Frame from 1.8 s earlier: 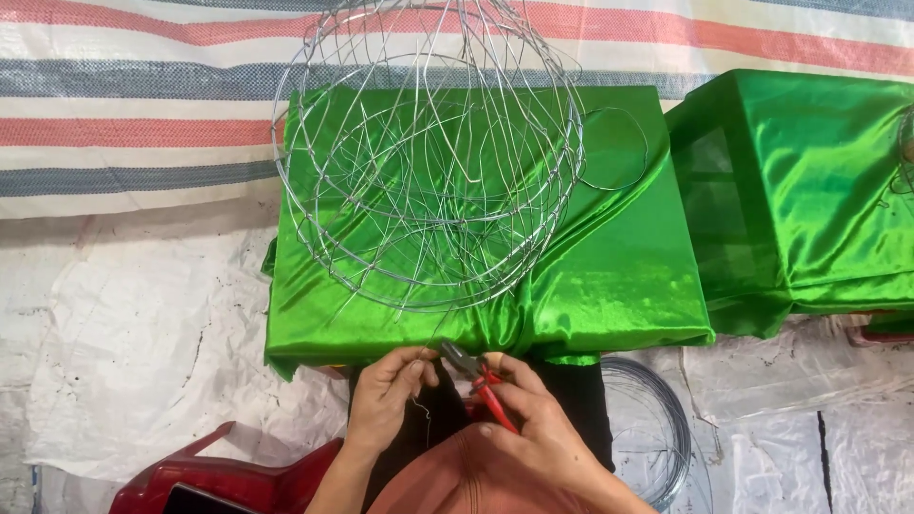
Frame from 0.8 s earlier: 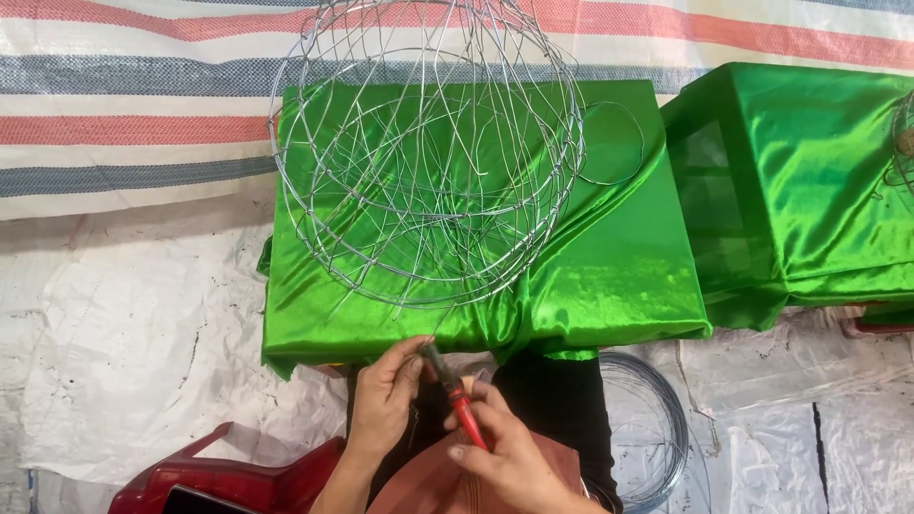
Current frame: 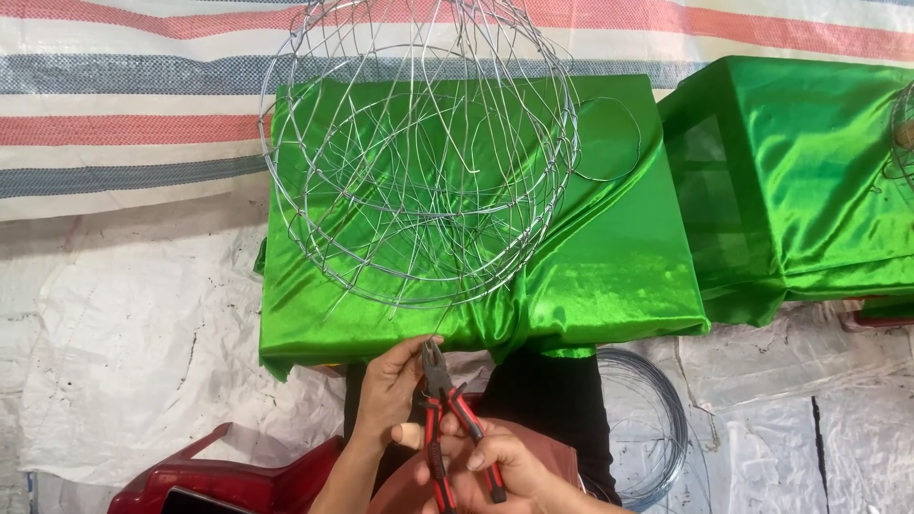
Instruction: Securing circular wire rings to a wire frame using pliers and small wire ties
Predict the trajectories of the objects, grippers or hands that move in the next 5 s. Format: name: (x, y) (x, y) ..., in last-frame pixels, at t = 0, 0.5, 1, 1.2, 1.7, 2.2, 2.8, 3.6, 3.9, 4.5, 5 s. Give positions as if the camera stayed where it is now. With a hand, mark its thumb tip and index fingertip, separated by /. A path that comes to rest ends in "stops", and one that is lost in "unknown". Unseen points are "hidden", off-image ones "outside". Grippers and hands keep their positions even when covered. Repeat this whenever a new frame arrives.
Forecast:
red-handled pliers: (443, 395) (444, 393) (460, 398) (517, 369) (585, 270) (599, 268) (599, 268) (599, 268) (590, 266) (641, 273) (539, 253)
round wire cage frame: (418, 146) (418, 148) (413, 152) (409, 147) (417, 137) (424, 132) (411, 130) (412, 122) (414, 132) stops
thin wire tie: (437, 333) (440, 334) (441, 333) (437, 336) (456, 330) (455, 353) (458, 315) (452, 339) (455, 338) (454, 335) hidden
left hand: (426, 355)/(440, 341) (431, 354)/(445, 343) (434, 352)/(451, 338) (436, 348)/(448, 338) (457, 341)/(466, 324) (457, 325)/(451, 302) (471, 256)/(455, 278) (467, 248)/(462, 241) (459, 252)/(455, 238) (464, 251)/(460, 250) (463, 257)/(458, 262)
right hand: (469, 468)/(449, 432) (450, 459)/(454, 438) (476, 470)/(470, 444) (535, 420)/(523, 406) (566, 299)/(586, 283) (462, 327)/(456, 330) (458, 338)/(443, 348) (480, 338)/(474, 321) (576, 306)/(595, 296) (622, 326)/(626, 321) (553, 337)/(523, 318)

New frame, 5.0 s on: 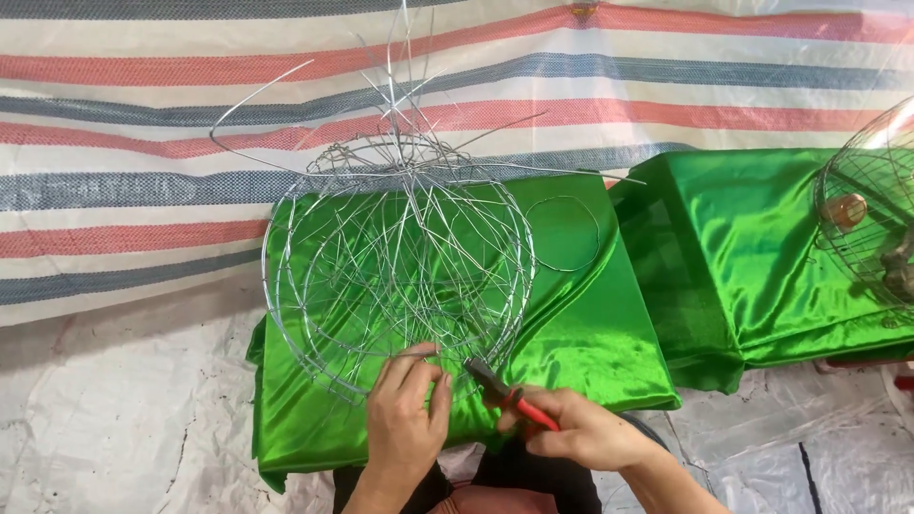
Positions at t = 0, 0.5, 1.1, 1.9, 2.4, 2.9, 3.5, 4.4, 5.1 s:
red-handled pliers: (507, 395) (518, 381) (483, 397) (476, 386) (480, 381) (482, 381) (481, 382) (498, 403) (590, 322)
left hand: (446, 378)/(442, 382) (448, 371)/(442, 380) (440, 383)/(434, 394) (444, 385)/(436, 396) (439, 388)/(435, 400) (441, 388)/(438, 398) (442, 385)/(434, 398) (458, 355)/(440, 314) (421, 368)/(426, 352)
right hand: (531, 449)/(502, 432) (548, 431)/(514, 407) (523, 450)/(490, 439) (517, 454)/(495, 436) (521, 441)/(507, 425) (520, 438)/(509, 431) (517, 439)/(507, 434) (520, 467)/(504, 452) (583, 368)/(574, 351)

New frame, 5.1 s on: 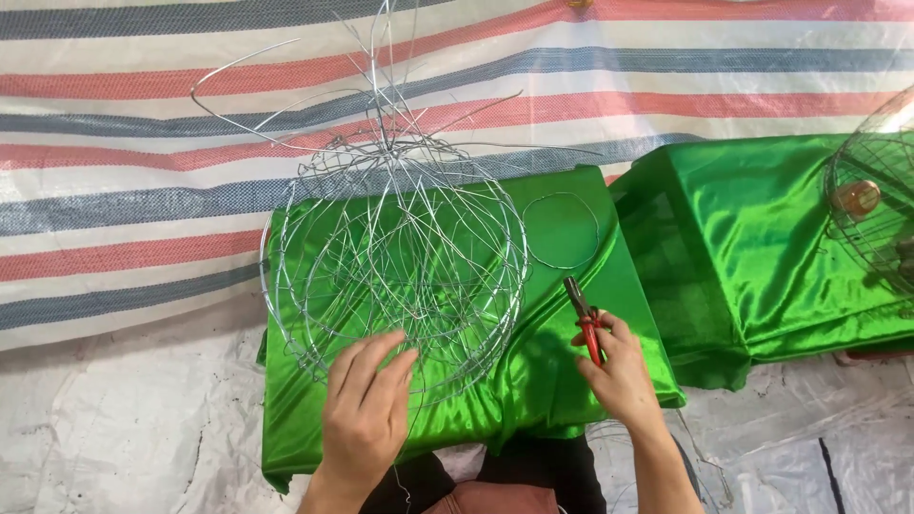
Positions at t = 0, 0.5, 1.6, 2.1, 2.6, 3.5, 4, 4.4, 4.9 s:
red-handled pliers: (586, 317) (566, 331) (567, 342) stops
round wire cage frame: (396, 267) (397, 267) (395, 263) (393, 263) (385, 254) (394, 252) (387, 242) (387, 245) (396, 257)
thin wire tie: (401, 460) (401, 460) (437, 442) (436, 433) (426, 414) (454, 418) (443, 410) (448, 417) (466, 450)
left hand: (410, 366)/(414, 350) (410, 395)/(414, 368) (440, 374)/(423, 391) (432, 370)/(414, 398) (413, 394)/(407, 387) (442, 384)/(433, 387) (430, 373)/(421, 384) (432, 374)/(430, 379) (424, 350)/(442, 377)
right hand: (581, 363)/(572, 346) (555, 357)/(574, 344) (422, 433)/(414, 445) (426, 425)/(416, 421) (417, 408)/(408, 397) (427, 390)/(421, 379) (426, 384)/(419, 380) (433, 398)/(426, 396) (457, 422)/(446, 429)

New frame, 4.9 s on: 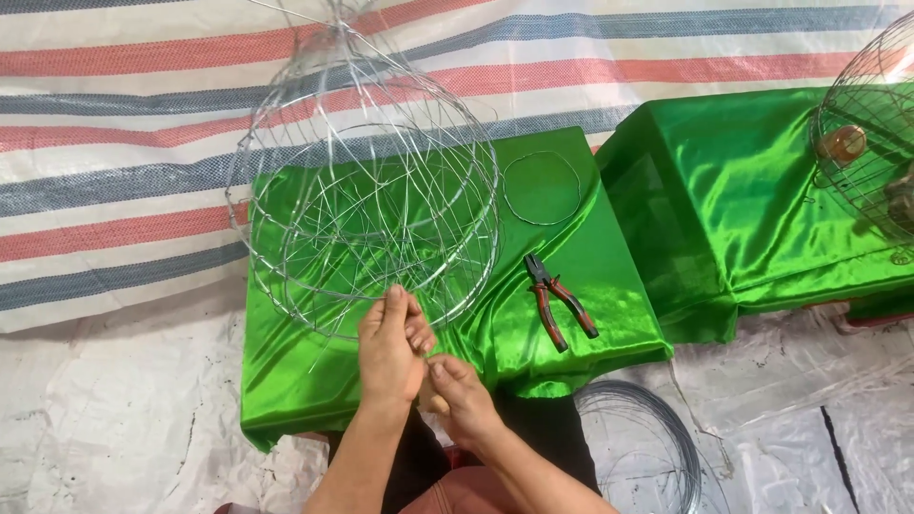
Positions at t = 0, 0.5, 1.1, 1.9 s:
thin wire tie: (426, 357) (429, 361) (429, 387) (431, 408)
left hand: (396, 288)/(415, 313) (383, 281)/(407, 306) (369, 290)/(394, 311) (373, 284)/(401, 303)
right hand: (435, 366)/(424, 375) (435, 369)/(435, 383) (431, 389)/(430, 409) (437, 441)/(429, 455)

